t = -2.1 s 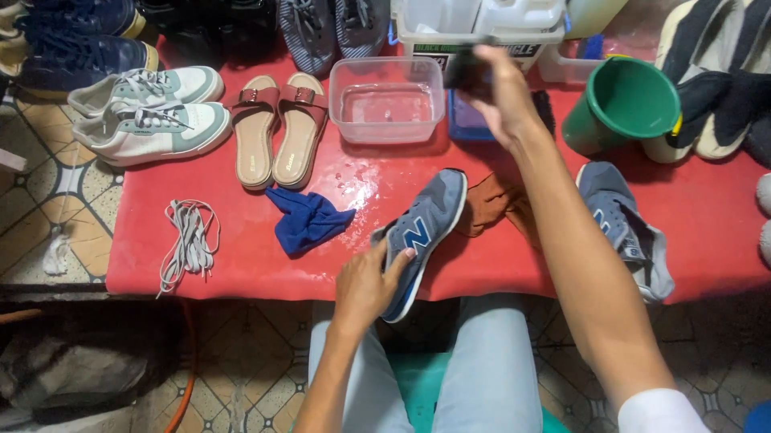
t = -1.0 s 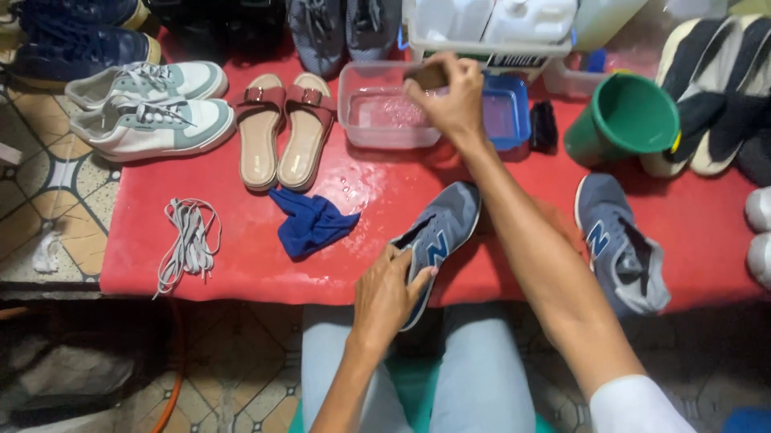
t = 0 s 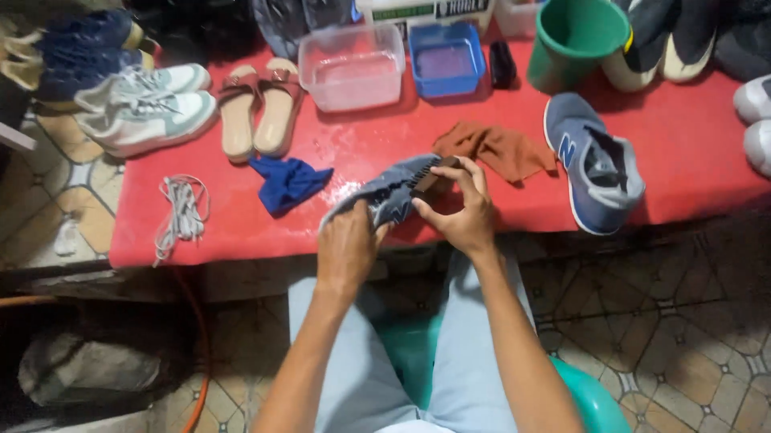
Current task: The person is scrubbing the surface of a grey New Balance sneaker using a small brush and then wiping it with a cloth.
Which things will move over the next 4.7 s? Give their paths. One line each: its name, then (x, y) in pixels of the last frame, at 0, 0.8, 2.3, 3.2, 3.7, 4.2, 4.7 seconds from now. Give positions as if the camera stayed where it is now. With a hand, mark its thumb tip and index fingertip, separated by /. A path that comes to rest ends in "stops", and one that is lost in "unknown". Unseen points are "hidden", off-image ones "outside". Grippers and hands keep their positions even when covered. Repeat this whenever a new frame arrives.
grey New Balance sneaker: (385, 198) (379, 209) (361, 205) (363, 209) (364, 214) (362, 212) (363, 205)
small wooden brush: (435, 179) (432, 178) (410, 170) (408, 169) (399, 177) stops
left hand: (385, 231)/(365, 220) (386, 207)/(390, 187) (300, 145)/(365, 174) (311, 144)/(382, 176) (317, 145)/(391, 180) (316, 148)/(379, 178) (306, 142)/(377, 169)
right hand: (416, 202)/(436, 169) (413, 209)/(424, 173) (390, 203)/(394, 165) (391, 198)/(400, 158) (384, 206)/(390, 153) (390, 208)/(394, 165) (386, 208)/(398, 169)

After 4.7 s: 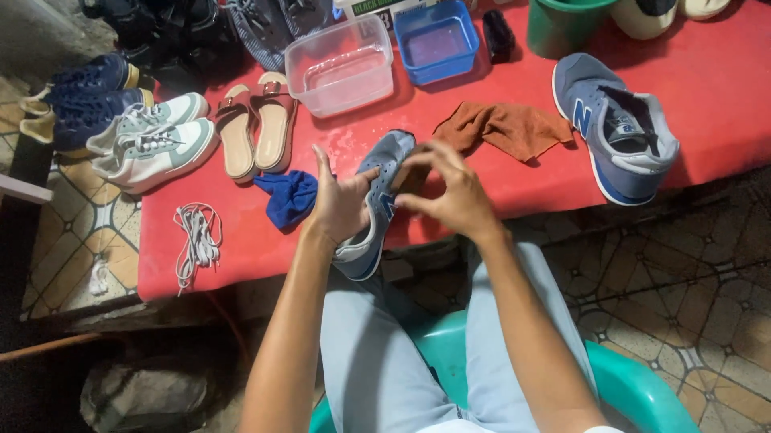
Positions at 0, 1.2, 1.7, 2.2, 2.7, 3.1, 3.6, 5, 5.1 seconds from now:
small wooden brush: (410, 172) (407, 167) (409, 175) (394, 193) (399, 185) (402, 184) (397, 192) (385, 173) (384, 174)
left hand: (310, 147)/(386, 166) (318, 137)/(403, 161) (302, 147)/(382, 166) (291, 152)/(376, 167) (281, 152)/(368, 163) (286, 157)/(363, 169) (292, 150)/(376, 164) (294, 155)/(366, 166) (291, 164)/(373, 166)
right hand: (396, 207)/(405, 165) (389, 191)/(405, 145) (393, 211)/(406, 151) (379, 226)/(388, 170) (389, 223)/(394, 181) (394, 224)/(396, 184) (384, 230)/(390, 188) (377, 206)/(373, 150) (376, 211)/(370, 153)

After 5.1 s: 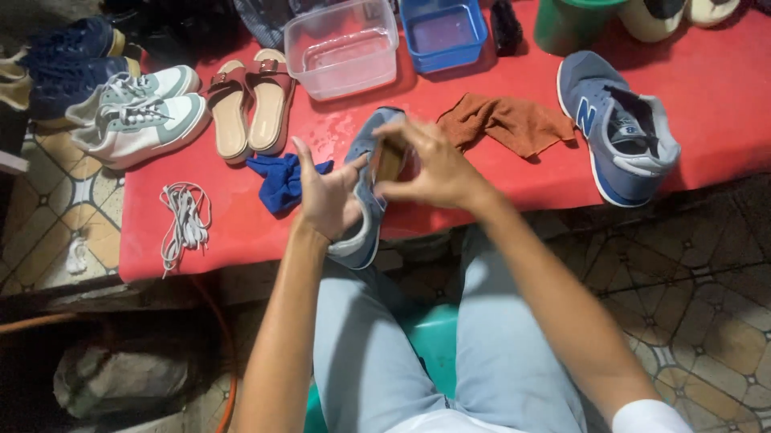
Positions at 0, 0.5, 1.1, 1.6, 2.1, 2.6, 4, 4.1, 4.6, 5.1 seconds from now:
grey New Balance sneaker: (364, 190) (352, 189) (362, 197) (380, 201) (364, 198) (365, 211) (347, 203) (345, 204) (355, 207) (362, 214)
small wooden brush: (389, 160) (366, 171) (378, 160) (404, 149) (385, 168) (378, 186) (374, 149) (363, 186) (363, 196) (365, 177)
left hand: (291, 144)/(374, 152) (279, 148)/(360, 143) (261, 155)/(366, 148) (370, 173)/(369, 161) (363, 220)/(347, 179) (358, 210)/(359, 171) (355, 225)/(331, 181) (351, 225)/(328, 183) (361, 232)/(338, 185) (384, 239)/(368, 183)
right hand: (378, 198)/(376, 137) (369, 209)/(352, 149) (382, 195)/(364, 135) (405, 186)/(396, 135) (390, 212)/(372, 156) (379, 224)/(360, 179) (382, 185)/(361, 144) (368, 227)/(349, 184) (368, 236)/(350, 187) (369, 216)/(354, 170)

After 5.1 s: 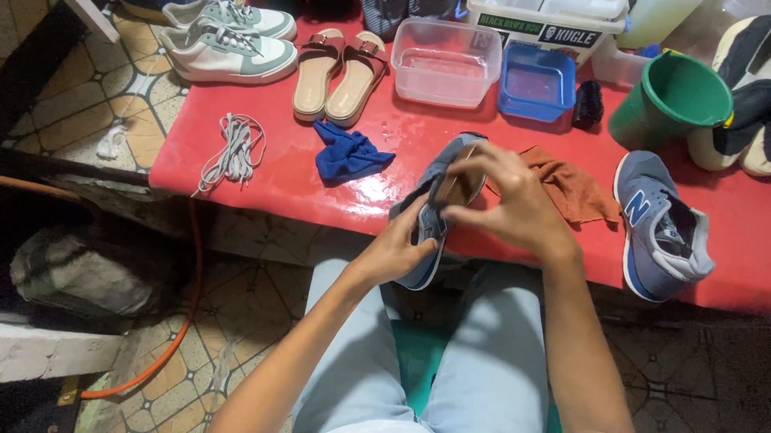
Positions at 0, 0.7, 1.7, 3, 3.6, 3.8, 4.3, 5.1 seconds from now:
small wooden brush: (458, 182) (456, 182) (450, 192) (462, 173) (449, 201) (453, 197) (466, 177) (464, 193)
left hand: (439, 244)/(445, 189) (440, 239)/(445, 193) (433, 223)/(418, 176) (439, 235)/(439, 184) (435, 236)/(434, 184) (439, 232)/(434, 180) (432, 225)/(415, 177) (433, 238)/(432, 186)
right hand: (445, 217)/(451, 171) (443, 213)/(450, 169) (441, 234)/(444, 186) (445, 208)/(453, 165) (436, 233)/(442, 188) (445, 230)/(444, 186) (451, 209)/(457, 170) (448, 220)/(449, 181)

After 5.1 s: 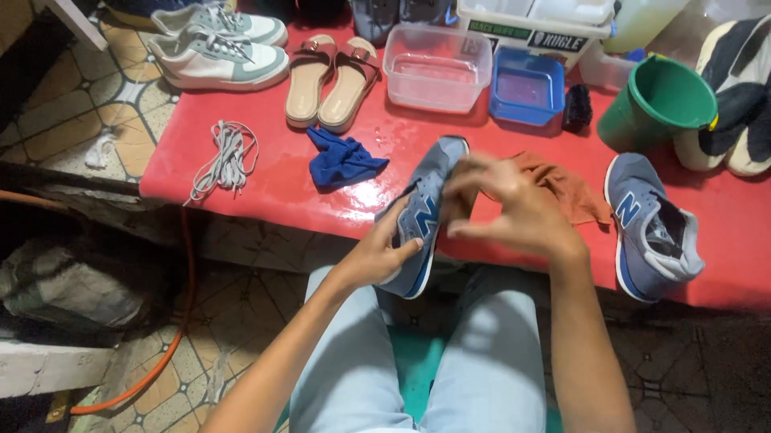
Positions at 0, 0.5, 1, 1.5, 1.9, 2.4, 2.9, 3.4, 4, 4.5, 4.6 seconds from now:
grey New Balance sneaker: (422, 216) (398, 208) (401, 205) (412, 208) (423, 210) (419, 209) (427, 214) (428, 221) (409, 212) (401, 210) (400, 210)
small wooden brush: (458, 198) (433, 203) (438, 181) (444, 180) (458, 181) (458, 177) (476, 162) (475, 171) (453, 187) (429, 212) (428, 216)
left hand: (428, 243)/(425, 192) (397, 232)/(388, 187) (410, 225)/(389, 182) (422, 230)/(395, 187) (430, 245)/(415, 198) (430, 241)/(413, 196) (428, 248)/(421, 200) (426, 254)/(427, 203) (414, 238)/(395, 189) (408, 229)/(391, 186) (407, 228)/(391, 185)
right hand: (442, 226)/(442, 187) (429, 241)/(422, 199) (422, 215)/(425, 176) (423, 200)/(441, 166) (438, 199)/(457, 166) (436, 194)/(455, 164) (456, 180)/(472, 151) (456, 191)/(471, 155) (445, 214)/(445, 171) (430, 248)/(417, 182) (431, 245)/(419, 181)

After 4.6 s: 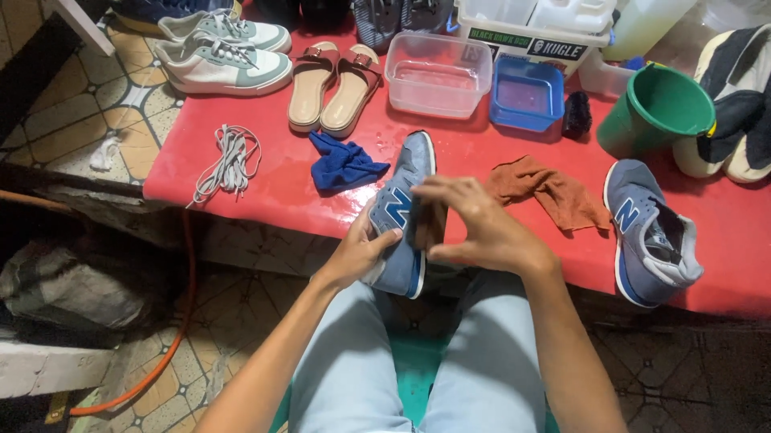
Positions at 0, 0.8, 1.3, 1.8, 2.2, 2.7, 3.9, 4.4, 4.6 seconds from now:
grey New Balance sneaker: (400, 214) (402, 214) (408, 215) (415, 216) stops
small wooden brush: (428, 220) (427, 217) (430, 219) (439, 200) (431, 215) (433, 207) (438, 200) (426, 226) (428, 219)
left hand: (407, 232)/(391, 189) (414, 238)/(393, 188) (424, 243)/(403, 188) (423, 249)/(413, 190) (428, 260)/(423, 200) stops
right hand: (431, 249)/(419, 186) (425, 256)/(416, 185) (424, 259)/(415, 191) (427, 240)/(427, 169) (421, 256)/(416, 181) (424, 242)/(423, 174) (423, 234)/(422, 162) (418, 267)/(415, 188) (418, 254)/(420, 177)

